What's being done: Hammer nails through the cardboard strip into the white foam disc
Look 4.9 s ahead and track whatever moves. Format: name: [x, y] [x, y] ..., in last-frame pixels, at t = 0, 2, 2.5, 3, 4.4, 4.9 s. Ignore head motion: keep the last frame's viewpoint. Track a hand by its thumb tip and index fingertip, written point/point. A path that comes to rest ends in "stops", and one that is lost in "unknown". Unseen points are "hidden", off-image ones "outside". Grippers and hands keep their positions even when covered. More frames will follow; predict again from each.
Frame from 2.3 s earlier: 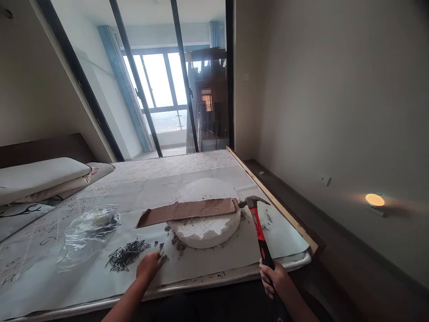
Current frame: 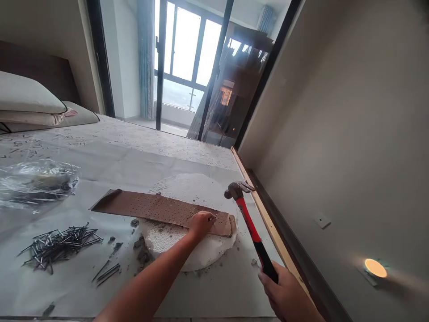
red and black claw hammer: [252, 230] [235, 250] [249, 272] [269, 301] hidden hidden
steel nail: hidden hidden hidden [104, 265] [214, 216] [214, 216]
left hand: [215, 219]/[216, 220] [202, 204]/[205, 202] [112, 268]/[115, 267] [92, 275]/[99, 276] [217, 216]/[217, 216] [217, 216]/[218, 218]
right hand: [253, 273]/[260, 283] [245, 288]/[249, 292] unknown

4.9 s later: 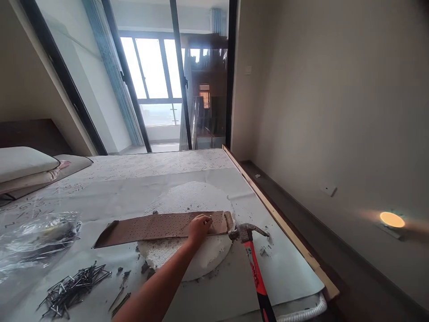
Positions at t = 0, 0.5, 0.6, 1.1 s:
red and black claw hammer: hidden [244, 238] [241, 229] [238, 226]

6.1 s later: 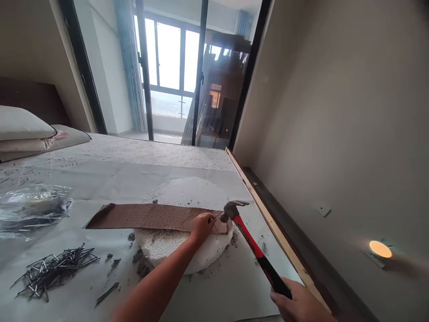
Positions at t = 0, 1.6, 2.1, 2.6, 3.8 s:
red and black claw hammer: [253, 245] hidden [246, 234] [237, 304] [265, 308]
left hand: [214, 220]/[216, 221] [213, 222]/[215, 221] [189, 205]/[192, 207] [163, 235]/[172, 242] [104, 293]/[106, 296]

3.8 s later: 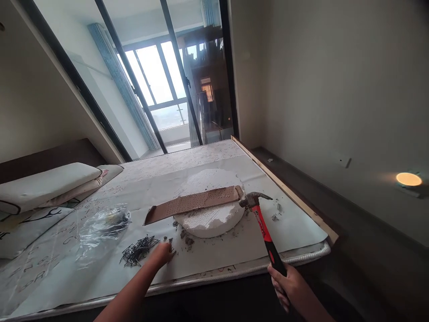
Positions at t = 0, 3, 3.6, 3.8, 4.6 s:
red and black claw hammer: [266, 234] [248, 191] [247, 198] [250, 194] [264, 238]
steel nail: [172, 253] [229, 195] hidden hidden hidden
left hand: [169, 254]/[171, 256] [229, 195]/[232, 199] [218, 188]/[220, 185] [210, 206]/[213, 207] [170, 258]/[172, 261]
right hand: [266, 264]/[274, 277] [254, 213]/[261, 216] [254, 217]/[261, 219] [254, 219]/[261, 223] [271, 273]/[277, 283]

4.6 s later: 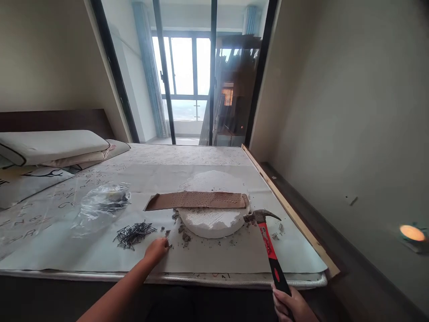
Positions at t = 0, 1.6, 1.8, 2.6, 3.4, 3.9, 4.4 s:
red and black claw hammer: [271, 251] hidden hidden hidden [261, 201] [262, 201] [266, 195]
steel nail: [167, 249] [237, 192] [238, 193] [239, 196] [238, 196] [238, 198] [237, 192]
left hand: [167, 246]/[168, 249] [240, 191]/[240, 193] [240, 191]/[240, 193] [239, 195]/[241, 200] [239, 196]/[240, 200] [238, 197]/[240, 201] [237, 194]/[238, 192]

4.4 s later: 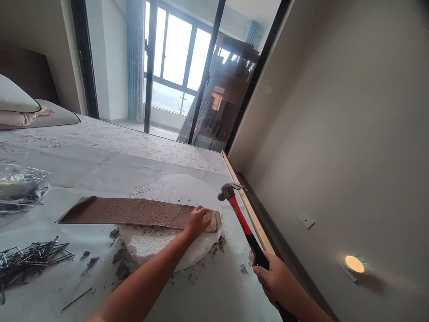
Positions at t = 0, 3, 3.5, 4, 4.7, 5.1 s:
red and black claw hammer: [247, 229] hidden hidden [243, 235] [247, 229] [240, 245]
steel nail: [76, 299] [215, 217] [213, 216] hidden hidden hidden

